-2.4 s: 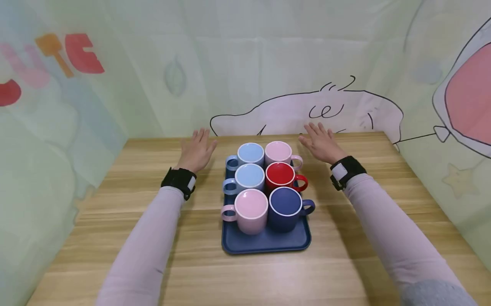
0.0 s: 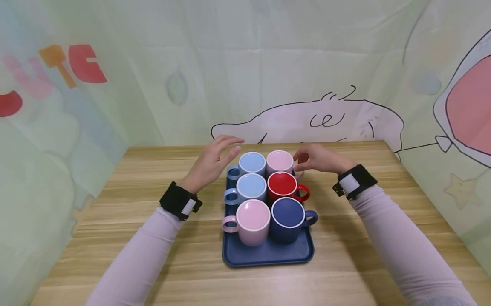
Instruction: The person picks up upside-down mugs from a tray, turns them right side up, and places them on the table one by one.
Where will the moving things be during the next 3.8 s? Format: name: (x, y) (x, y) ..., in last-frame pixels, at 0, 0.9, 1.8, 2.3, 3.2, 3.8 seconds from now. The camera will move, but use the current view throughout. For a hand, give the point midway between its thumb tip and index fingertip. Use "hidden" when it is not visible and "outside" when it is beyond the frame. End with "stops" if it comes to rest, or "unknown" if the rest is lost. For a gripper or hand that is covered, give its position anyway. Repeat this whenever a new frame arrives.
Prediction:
pink mug: (280, 162) (280, 162) (284, 157) (285, 151) (281, 133) (274, 123)
right hand: (284, 166) (282, 171) (287, 160) (291, 151) (288, 140) (279, 134)

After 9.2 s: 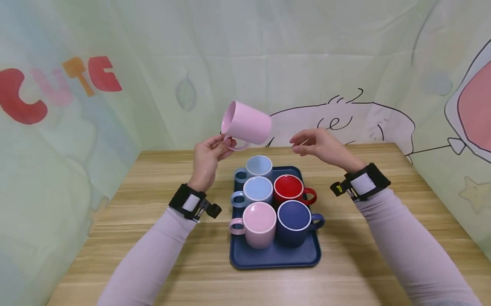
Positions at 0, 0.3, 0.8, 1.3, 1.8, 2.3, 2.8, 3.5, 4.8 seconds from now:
pink mug: (247, 123) (238, 122) (225, 120) (218, 119) (213, 116) (207, 118) (201, 123) (187, 129) (171, 145)
left hand: (221, 137) (214, 137) (202, 136) (195, 135) (192, 133) (187, 134) (181, 139) (172, 144) (159, 155)
right hand: (282, 147) (286, 149) (291, 158) (295, 170) (296, 181) (296, 193) stops

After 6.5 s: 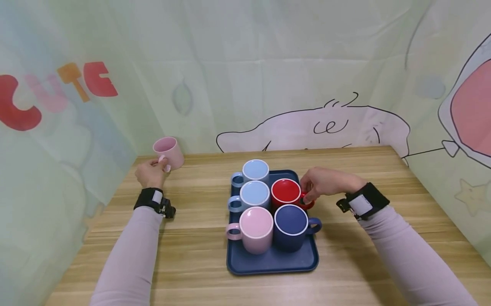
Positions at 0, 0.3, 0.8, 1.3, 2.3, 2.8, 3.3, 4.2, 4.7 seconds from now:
red mug: (285, 193) (285, 193) (285, 193) (285, 193) (285, 193) (285, 191) (286, 185) (284, 165) (278, 149)
left hand: (155, 159) (155, 159) (154, 159) (148, 155) (185, 145) (205, 148) (213, 148) (224, 149) (228, 148)
right hand: (294, 199) (293, 199) (292, 200) (292, 199) (291, 197) (290, 194) (292, 185) (292, 165) (287, 153)

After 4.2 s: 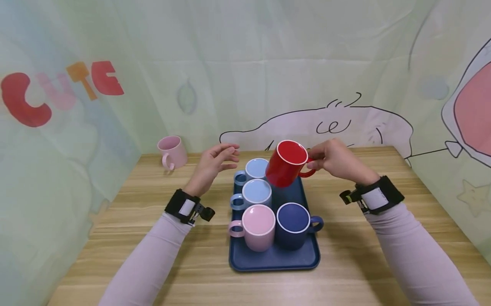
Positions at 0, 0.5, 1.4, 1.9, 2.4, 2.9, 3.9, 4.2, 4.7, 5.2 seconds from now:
red mug: (286, 164) (281, 148) (267, 128) (267, 124) (267, 123) (268, 123) (269, 126) (271, 127) (274, 130) (275, 129)
left hand: (228, 148) (231, 147) (243, 151) (249, 151) (254, 150) (256, 147) stops
right hand: (295, 164) (290, 152) (275, 140) (272, 140) (270, 140) (270, 141) (266, 147) (265, 148) stops

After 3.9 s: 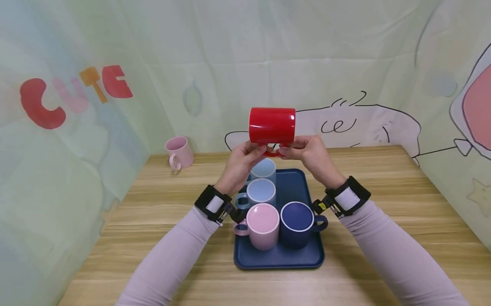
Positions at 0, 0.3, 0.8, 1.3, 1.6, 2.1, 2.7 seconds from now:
right hand: (270, 146) (269, 147) (269, 150) (270, 151) (268, 152) (268, 153) (276, 156)

